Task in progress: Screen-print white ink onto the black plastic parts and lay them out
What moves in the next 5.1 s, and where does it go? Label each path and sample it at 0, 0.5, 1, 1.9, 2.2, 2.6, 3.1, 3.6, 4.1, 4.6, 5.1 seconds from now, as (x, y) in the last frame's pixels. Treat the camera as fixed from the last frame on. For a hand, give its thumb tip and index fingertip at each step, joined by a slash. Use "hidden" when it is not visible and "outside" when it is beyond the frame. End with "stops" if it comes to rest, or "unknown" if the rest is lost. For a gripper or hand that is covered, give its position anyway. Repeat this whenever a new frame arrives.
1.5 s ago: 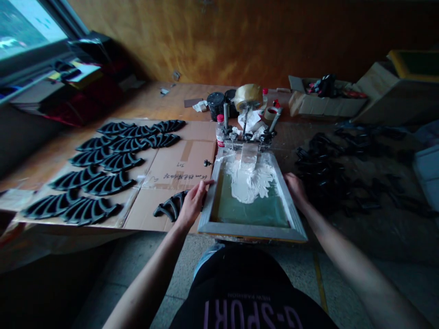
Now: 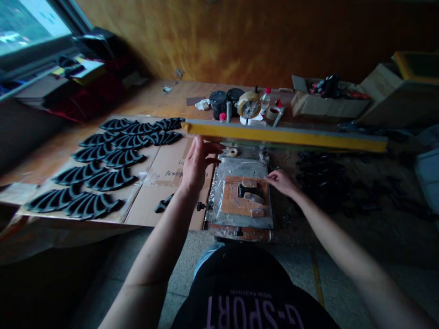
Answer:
hinged screen-printing frame: (264, 139) (261, 139) (261, 139) (261, 139) (261, 139) (261, 139) (261, 139) (261, 139) (262, 162) (245, 190) (246, 190)
ink-covered squeegee: (256, 136) (256, 136) (256, 136) (256, 136) (256, 136) (256, 136) (256, 136) (256, 136) (256, 136) (250, 176) (250, 197)
fan-shaped bunch of black plastic parts: (165, 204) (165, 204) (165, 204) (150, 196) (149, 184) (149, 147) (147, 147) (158, 153) stops
black plastic handle part: (250, 192) (203, 206) hidden hidden hidden hidden hidden hidden hidden hidden hidden
black plastic handle part: hidden hidden (278, 183) (250, 190) (250, 190) (250, 190) (250, 190) (250, 190) (250, 190) hidden hidden
left hand: (199, 140)/(212, 139) (204, 202)/(209, 206) unknown
right hand: (268, 176)/(271, 177) (254, 198)/(249, 199) (275, 188)/(274, 183) (197, 203)/(195, 205) (187, 210)/(188, 202) (189, 207)/(184, 191) (186, 209)/(183, 191) (222, 200)/(219, 189) (277, 178)/(273, 176) (250, 182)/(248, 182) (247, 196)/(243, 196)

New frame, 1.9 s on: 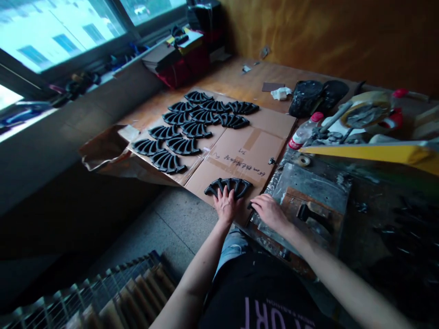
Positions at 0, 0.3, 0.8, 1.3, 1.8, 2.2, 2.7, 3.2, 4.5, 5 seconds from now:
hinged screen-printing frame: (377, 154) (377, 154) (377, 154) (377, 154) (377, 154) (356, 195) (302, 210) (309, 214) outside outside
ink-covered squeegee: (370, 160) (370, 160) (370, 160) (370, 160) (370, 160) (370, 160) (332, 205) (326, 233) (383, 146) (383, 146)
fan-shaped bunch of black plastic parts: (230, 187) (223, 169) (225, 129) (222, 127) (226, 135) stops
black plastic handle part: (314, 217) (314, 217) (314, 217) (314, 217) (314, 217) (314, 217) hidden hidden hidden (332, 244)
black plastic handle part: hidden hidden hidden hidden hidden hidden hidden hidden outside (351, 240)
left hand: (241, 199)/(234, 190) (235, 192)/(233, 182) (230, 149)/(231, 141) (226, 147)/(223, 138) (238, 170)/(236, 165) (320, 165)/(324, 171) (279, 207)/(272, 195) (283, 208)/(274, 196) unknown
right hand: (254, 204)/(250, 204) (236, 203)/(237, 194) (236, 199)/(236, 180) (234, 199)/(235, 180) (282, 214)/(281, 200) (375, 226)/(365, 220) (328, 212)/(324, 210) (320, 229)/(313, 225) (391, 244)/(386, 239) (324, 225)/(317, 219)

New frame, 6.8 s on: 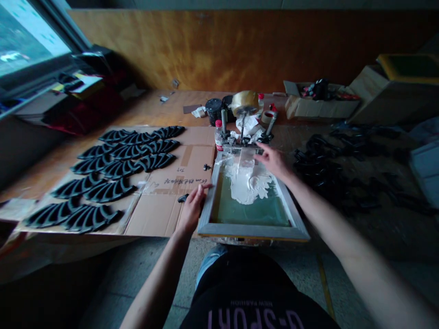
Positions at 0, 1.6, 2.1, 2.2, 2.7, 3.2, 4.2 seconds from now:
hinged screen-printing frame: (250, 193) (257, 141) (252, 185) (249, 194) (244, 194) (245, 195) (246, 144)
ink-covered squeegee: (247, 158) (247, 158) (247, 158) (247, 158) (249, 198) (246, 182) hidden
black plastic handle part: hidden (250, 194) hidden hidden hidden hidden (217, 204)
left hand: (203, 187)/(212, 186) (194, 163)/(198, 166) (197, 181)/(210, 179) (207, 195)/(213, 190) (215, 205)/(213, 199) (216, 204)/(212, 196) (215, 204)/(221, 210)
right hand: (259, 155)/(259, 144) (249, 197)/(243, 194) unknown

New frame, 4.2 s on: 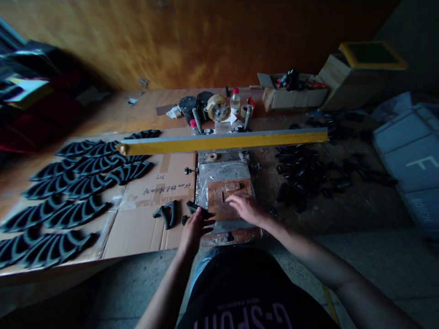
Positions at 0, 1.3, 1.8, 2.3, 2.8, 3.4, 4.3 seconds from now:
hinged screen-printing frame: (223, 143) (228, 193) (229, 194) (227, 194) (226, 143) (226, 143) (228, 195)
ink-covered squeegee: hidden (224, 167) (233, 193) (224, 163) (223, 135) stops
black plastic handle part: (198, 210) (158, 219) (158, 219) (158, 219) hidden hidden hidden
black plastic handle part: hidden hidden hidden hidden (229, 194) (144, 230) (137, 232)
left hand: (198, 210)/(205, 214) (199, 203)/(195, 195) (200, 204)/(198, 198) (190, 197)/(193, 192) (185, 174)/(200, 173) (154, 227)/(155, 238) (188, 195)/(194, 190)
right hand: (238, 199)/(233, 199) (237, 168)/(236, 155) (235, 197)/(233, 200) (230, 162)/(225, 150) (235, 194)/(237, 192) (285, 190)/(278, 191) unknown

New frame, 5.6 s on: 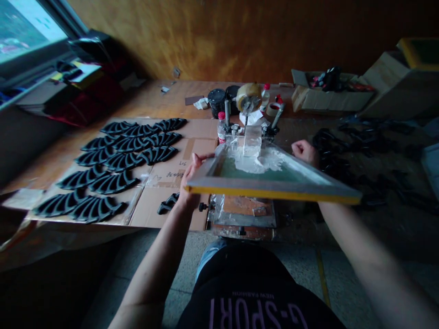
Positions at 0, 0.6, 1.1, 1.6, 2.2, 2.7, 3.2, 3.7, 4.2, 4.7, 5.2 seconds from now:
hinged screen-printing frame: (257, 167) (261, 136) (261, 136) (261, 136) (261, 136) (261, 136) (261, 136) (261, 136) (253, 191) (248, 190) (248, 190)
ink-covered squeegee: (252, 139) (252, 139) (252, 139) (252, 139) (252, 139) (252, 139) (252, 139) (252, 139) (252, 139) (250, 182) (253, 196)
fan-shaped bunch of black plastic parts: (169, 204) (169, 204) (169, 204) (169, 204) (169, 201) (169, 188) (154, 172) stops
black plastic handle part: hidden (213, 202) (153, 213) (158, 211) hidden hidden hidden hidden hidden hidden hidden
black plastic handle part: hidden hidden (308, 206) (247, 190) (251, 189) stops
left hand: (195, 155)/(212, 157) (218, 199)/(224, 204) (164, 205)/(167, 210) (167, 204)/(171, 219) (192, 208)/(181, 200) (185, 202)/(180, 191) (162, 180)/(156, 174) (184, 166)/(183, 161) (211, 181)/(215, 179) (218, 194)/(215, 188) (219, 194)/(216, 189)
right hand: (283, 149)/(282, 148) (250, 200)/(244, 201) (311, 203)/(304, 202) (254, 192)/(245, 189) (192, 205)/(193, 203) (189, 207)/(189, 198) (192, 215)/(189, 201) (231, 206)/(228, 189) (283, 167)/(281, 161) (251, 184)/(249, 185) (248, 197)/(246, 196)

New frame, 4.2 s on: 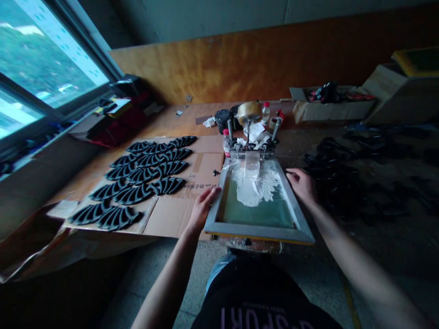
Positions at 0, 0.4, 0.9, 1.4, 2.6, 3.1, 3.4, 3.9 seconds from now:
hinged screen-printing frame: (256, 198) (252, 199) (253, 199) (263, 156) (261, 151) stops
ink-covered squeegee: (252, 163) (254, 190) (255, 203) (252, 140) stops
black plastic handle part: (256, 198) (256, 198) (256, 198) (256, 198) hidden (196, 205) (199, 205) (200, 208)
black plastic handle part: hidden hidden hidden hidden hidden (315, 194) (333, 196) (252, 200)
left hand: (216, 189)/(220, 187) (224, 202)/(222, 197) (224, 202)/(222, 198) (201, 153)/(213, 155) unknown
right hand: (283, 175)/(282, 169) (255, 192)/(252, 194) (252, 205)/(249, 204) (277, 168)/(280, 172) (355, 195)/(360, 198) (311, 193)/(318, 190) (325, 193)/(331, 192) (255, 201)/(248, 198)

